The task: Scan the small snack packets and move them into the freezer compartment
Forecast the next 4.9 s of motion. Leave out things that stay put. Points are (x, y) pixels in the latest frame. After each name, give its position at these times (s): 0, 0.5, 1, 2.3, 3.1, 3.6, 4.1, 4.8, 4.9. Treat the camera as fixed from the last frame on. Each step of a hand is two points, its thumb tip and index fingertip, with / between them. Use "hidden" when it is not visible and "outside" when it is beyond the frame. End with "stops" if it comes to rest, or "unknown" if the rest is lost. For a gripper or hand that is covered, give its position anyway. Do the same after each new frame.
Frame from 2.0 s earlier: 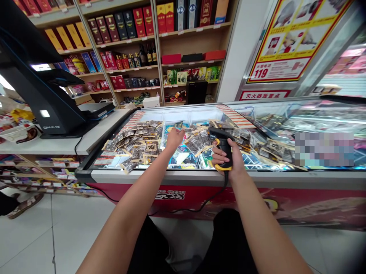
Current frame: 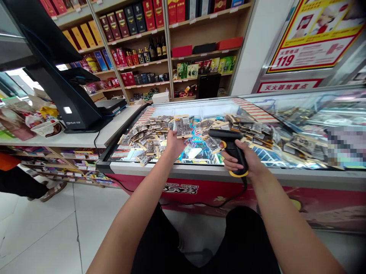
black and yellow barcode scanner: (232, 148) (228, 150) (252, 141) (248, 140) (226, 150) (229, 149) (251, 140) stops
small brown snack packet: (182, 127) (183, 129) (192, 121) hidden hidden hidden hidden hidden hidden
small brown snack packet: hidden hidden hidden (170, 150) (186, 133) (187, 135) (193, 120) (214, 125) (215, 124)
left hand: (177, 130)/(184, 127) (177, 133)/(187, 129) (190, 127)/(191, 122) (172, 155)/(169, 143) (185, 142)/(184, 133) (185, 143)/(183, 131) (196, 123)/(190, 117) (214, 130)/(211, 120) (213, 131)/(212, 121)
right hand: (234, 140)/(223, 149) (227, 142)/(219, 150) (258, 135)/(244, 138) (252, 132)/(243, 138) (225, 141)/(216, 150) (232, 141)/(221, 150) (260, 132)/(248, 137) stops

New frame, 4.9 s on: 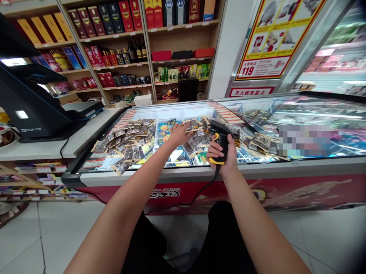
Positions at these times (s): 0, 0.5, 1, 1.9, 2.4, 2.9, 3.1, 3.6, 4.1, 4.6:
black and yellow barcode scanner: (221, 140) (219, 141) (219, 142) (207, 150) (202, 152) (204, 151) (205, 152) (208, 150) (244, 144) (251, 142)
small brown snack packet: hidden hidden (123, 146) (173, 135) (165, 139) (161, 141) (163, 138) (166, 140) (174, 127) (196, 120)
left hand: (191, 132)/(190, 123) (150, 152)/(145, 147) (134, 151)/(131, 141) (170, 146)/(170, 131) (165, 143)/(164, 133) (162, 144)/(164, 140) (162, 141)/(162, 143) (165, 143)/(164, 143) (174, 132)/(174, 131) (198, 117)/(193, 119)
right hand: (228, 134)/(218, 138) (226, 133)/(217, 136) (224, 133)/(215, 138) (204, 140)/(197, 149) (199, 141)/(200, 154) (200, 141)/(196, 151) (203, 141)/(196, 150) (206, 140)/(199, 149) (259, 137)/(246, 140) (263, 133)/(250, 136)

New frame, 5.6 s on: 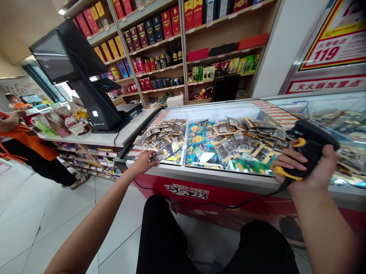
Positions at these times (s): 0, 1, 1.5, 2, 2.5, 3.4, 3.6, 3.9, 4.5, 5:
black and yellow barcode scanner: (307, 148) (237, 153) (236, 155) (236, 155) (227, 153) (226, 151) (252, 144) (277, 146) (279, 148) (275, 150)
small brown snack packet: (157, 156) (184, 133) (185, 135) (185, 135) (185, 135) (186, 136) (187, 135) (205, 140) hidden hidden
left hand: (157, 162)/(156, 154) (191, 137)/(187, 136) (191, 137)/(185, 130) unknown
right hand: (322, 142)/(297, 144) (233, 144)/(227, 154) (233, 145)/(227, 154) (233, 145)/(227, 155) (223, 142)/(220, 153) (223, 140)/(220, 150) (255, 135)/(242, 144) (281, 136)/(269, 142) (284, 137)/(269, 144) (278, 137)/(265, 144)

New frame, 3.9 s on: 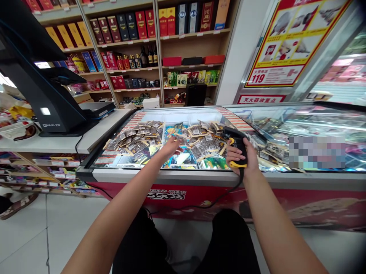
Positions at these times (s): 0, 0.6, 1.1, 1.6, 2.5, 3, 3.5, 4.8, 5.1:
black and yellow barcode scanner: (237, 145) (239, 147) (236, 149) (235, 148) (194, 153) (195, 153) (194, 154) (203, 149) (221, 145)
small brown snack packet: hidden hidden hidden (122, 128) (163, 134) (165, 136) (161, 135) (165, 136) (178, 134)
left hand: (182, 140)/(179, 138) (173, 148)/(168, 143) (132, 133)/(124, 130) (120, 132)/(120, 129) (155, 143)/(162, 142) (161, 141)/(164, 138) (161, 139)/(160, 136) (168, 141)/(165, 139) (180, 137)/(175, 131)
right hand: (240, 137)/(232, 142) (242, 138)/(232, 144) (238, 138)/(229, 145) (235, 142)/(230, 144) (191, 143)/(191, 153) (192, 144)/(188, 153) (190, 146)/(187, 154) (204, 141)/(197, 147) (228, 141)/(220, 142)

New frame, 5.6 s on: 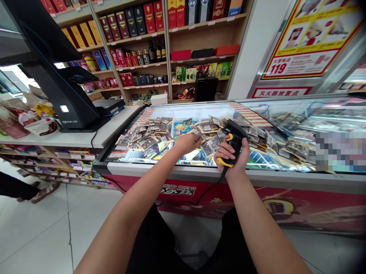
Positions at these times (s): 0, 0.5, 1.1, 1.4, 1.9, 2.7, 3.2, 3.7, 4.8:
black and yellow barcode scanner: (233, 142) (229, 143) (226, 143) (224, 142) (205, 150) (224, 146) (259, 150) (258, 149) (244, 148)
small brown snack packet: hidden hidden (152, 121) (155, 113) (176, 131) (185, 128) (226, 117) (219, 120) hidden
left hand: (201, 141)/(199, 140) (157, 124)/(156, 120) (154, 122)/(154, 122) (151, 115)/(153, 114) (173, 127)/(170, 126) (182, 127)/(179, 128) (219, 117)/(221, 116) (202, 123)/(200, 121) (156, 126)/(149, 126)
right hand: (242, 136)/(231, 137) (235, 134)/(225, 138) (231, 134)/(221, 139) (230, 134)/(220, 139) (204, 141)/(200, 150) (231, 141)/(219, 145) (270, 143)/(255, 145) (267, 142)/(253, 145) (246, 140)/(235, 146)

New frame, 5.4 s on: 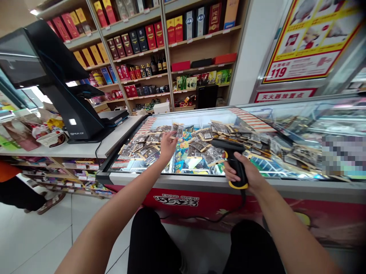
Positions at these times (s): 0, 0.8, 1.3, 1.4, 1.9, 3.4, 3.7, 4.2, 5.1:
black and yellow barcode scanner: (234, 161) (229, 162) (235, 160) (241, 158) (255, 157) (250, 153) (249, 154) (249, 154) (231, 156)
small brown snack packet: (177, 131) (188, 138) (188, 136) (186, 134) (221, 119) hidden hidden hidden hidden
small brown snack packet: hidden hidden hidden hidden hidden hidden hidden (165, 120) (185, 135)
left hand: (178, 137)/(177, 132) (191, 143)/(180, 132) (189, 141)/(180, 131) (188, 137)/(180, 127) (224, 123)/(222, 116) unknown
right hand: (233, 152)/(225, 158) (225, 153)/(219, 160) (235, 151)/(225, 158) (244, 150)/(232, 155) (264, 149)/(252, 152) (254, 145)/(245, 149) (253, 145)/(246, 148) (253, 146)/(246, 148) (231, 146)/(222, 153)

